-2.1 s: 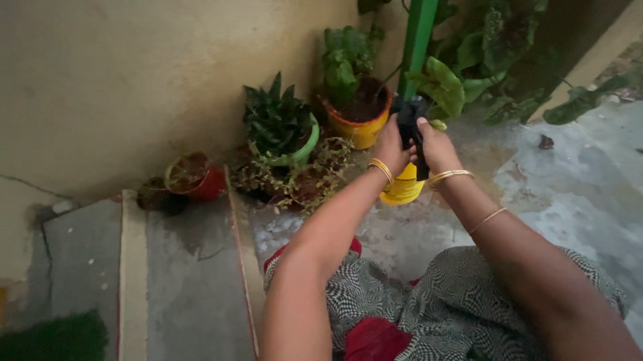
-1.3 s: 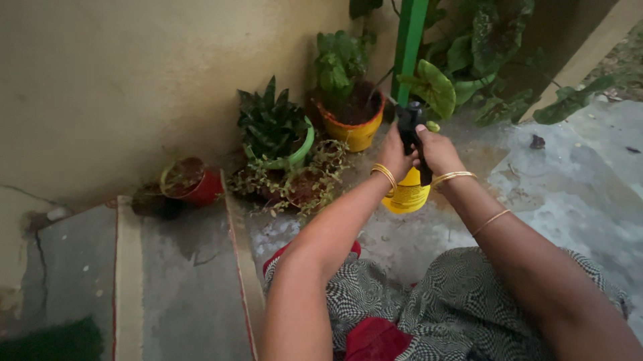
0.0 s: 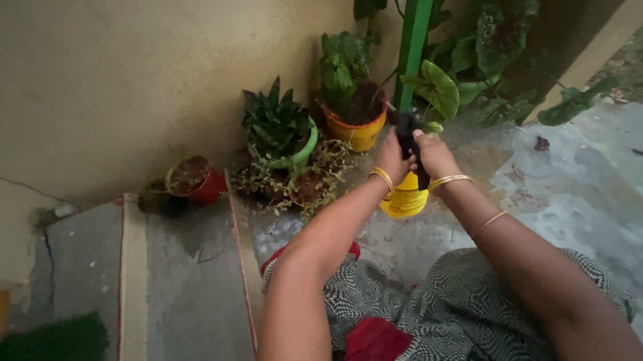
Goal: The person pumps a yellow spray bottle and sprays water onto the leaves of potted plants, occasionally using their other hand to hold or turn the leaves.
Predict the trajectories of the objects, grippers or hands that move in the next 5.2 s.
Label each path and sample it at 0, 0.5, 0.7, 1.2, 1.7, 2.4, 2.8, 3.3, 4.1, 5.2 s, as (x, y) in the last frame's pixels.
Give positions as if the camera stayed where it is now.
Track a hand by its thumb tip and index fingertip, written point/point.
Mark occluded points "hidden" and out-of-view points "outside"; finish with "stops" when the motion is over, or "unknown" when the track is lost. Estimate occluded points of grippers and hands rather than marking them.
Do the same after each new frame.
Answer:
left hand: (413, 156)/(403, 130) (404, 155)/(393, 126) (410, 152)/(394, 119) (422, 151)/(404, 115) (418, 153)/(408, 125) (418, 152)/(407, 119) (421, 154)/(407, 118) (419, 157)/(407, 128) (416, 159)/(406, 134) (423, 160)/(411, 128)

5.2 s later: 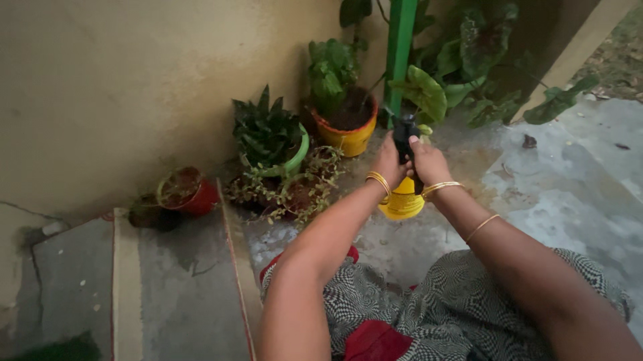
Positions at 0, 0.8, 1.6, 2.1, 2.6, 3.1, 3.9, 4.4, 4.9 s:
yellow pump spray bottle: (404, 183) (406, 181) (424, 137) (432, 78) (425, 82) (424, 93) (420, 95) stops
left hand: (411, 163)/(398, 132) (413, 160)/(401, 134) (435, 116)/(407, 74) (377, 100)/(393, 106) (369, 101)/(386, 112) (374, 109)/(392, 122) (370, 113)/(391, 126) stops
right hand: (414, 139)/(408, 157) (416, 137)/(411, 156) (443, 84)/(434, 105) (505, 35)/(484, 54) (493, 40)/(469, 58) (486, 47)/(464, 69) (471, 50)/(453, 73) stops

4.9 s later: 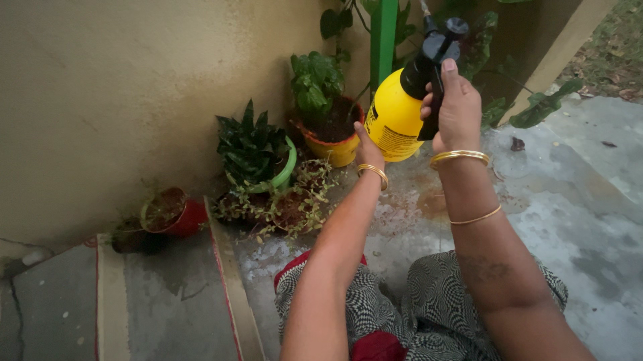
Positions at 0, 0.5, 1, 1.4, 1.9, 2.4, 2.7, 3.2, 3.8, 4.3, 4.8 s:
yellow pump spray bottle: (405, 105) (414, 116) (427, 134) (418, 152) (391, 168) (396, 181) (396, 193) (373, 200) stops
left hand: (357, 123)/(378, 136) (368, 138)/(385, 145) (390, 161)/(402, 173) (382, 175)/(392, 184) (361, 190)/(376, 203) (372, 204)/(378, 210) (381, 214)/(401, 226) (360, 219)/(387, 228) (357, 220)/(377, 226) stops
right hand: (452, 61)/(435, 85) (458, 63)/(445, 89) (457, 78)/(448, 103) (452, 100)/(439, 124) (405, 127)/(402, 147) (403, 135)/(403, 153) (395, 152)/(398, 173) (369, 167)/(377, 185) stops

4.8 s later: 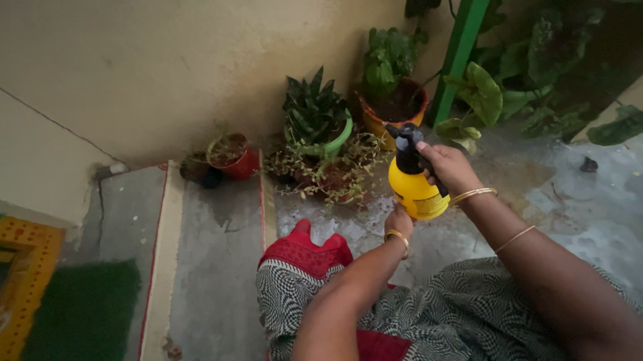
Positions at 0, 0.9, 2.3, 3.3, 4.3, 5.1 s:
yellow pump spray bottle: (414, 179) (425, 177) (448, 174) (450, 175) (452, 177) (450, 183)
left hand: (395, 198)/(414, 215) (402, 195)/(407, 204) (423, 189)/(428, 208) (423, 189)/(430, 207) (424, 190)/(430, 211) (422, 188)/(417, 196)
right hand: (421, 145)/(423, 163) (442, 139)/(437, 156) (468, 138)/(462, 156) (475, 138)/(466, 157) (473, 139)/(466, 159) (479, 142)/(465, 166)

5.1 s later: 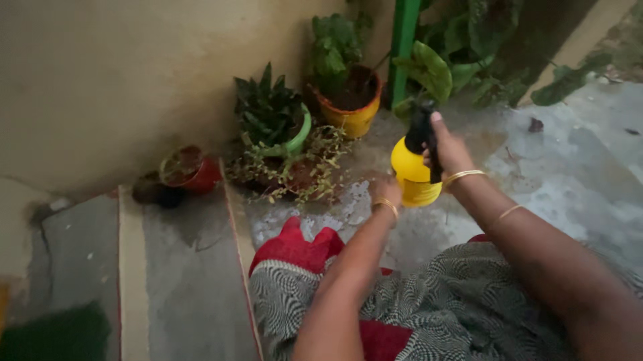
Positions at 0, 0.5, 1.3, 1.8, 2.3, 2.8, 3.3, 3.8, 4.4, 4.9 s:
yellow pump spray bottle: (416, 161) (389, 202) (402, 201) (398, 209) (398, 209) (398, 209) (398, 209) (398, 209) (398, 209) (401, 197)
large-leaved caladium in green pot: (472, 50) (472, 50) (472, 50) (472, 50) (472, 50) (487, 41) (470, 49) (458, 103) (476, 107) (476, 107)
left hand: (390, 170)/(386, 178) (366, 174)/(363, 177) (395, 179)/(396, 182) (449, 92)/(448, 101) (444, 116)/(437, 117) (442, 138)/(442, 145) (422, 138)/(426, 138) (396, 141)/(401, 139) (369, 132)/(372, 132) (357, 115)/(365, 113)
right hand: (437, 117)/(428, 142) (391, 193)/(393, 196) (408, 227)/(416, 221) (480, 100)/(476, 99) (435, 110)/(440, 112) (478, 74)/(471, 69) (466, 79)/(456, 78) (450, 126)/(437, 128) (435, 198)/(432, 181) (411, 224)/(410, 212)

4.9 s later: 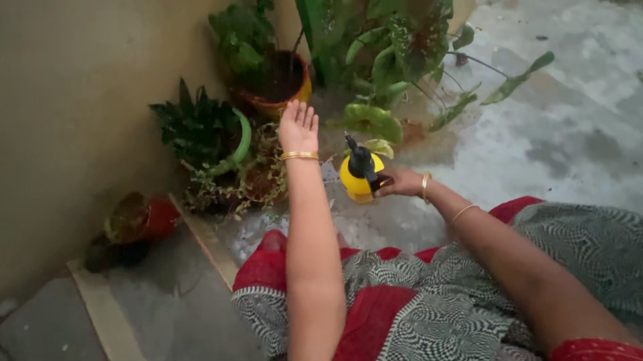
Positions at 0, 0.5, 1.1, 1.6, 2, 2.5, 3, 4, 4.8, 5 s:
yellow pump spray bottle: (361, 171) (362, 174) (361, 173) (423, 185) (482, 157) (441, 165) (437, 159) (465, 145) (451, 169) (454, 165)
left hand: (289, 106)/(297, 100) (295, 115)/(304, 109) (290, 120)/(297, 113) (310, 121)/(308, 117) (351, 108)/(360, 111) (340, 98)/(361, 98) (325, 103)/(354, 98) (322, 111)/(340, 113) (363, 149)/(356, 146) (366, 119)/(366, 114)
right hand: (379, 193)/(375, 181) (359, 174)/(374, 174) (357, 158)/(365, 169) (425, 141)/(432, 168) (516, 115)/(501, 146) (468, 123)/(462, 145) (463, 124)/(456, 143) (502, 110)/(494, 124) (474, 128)/(467, 147) (479, 125)/(470, 145)

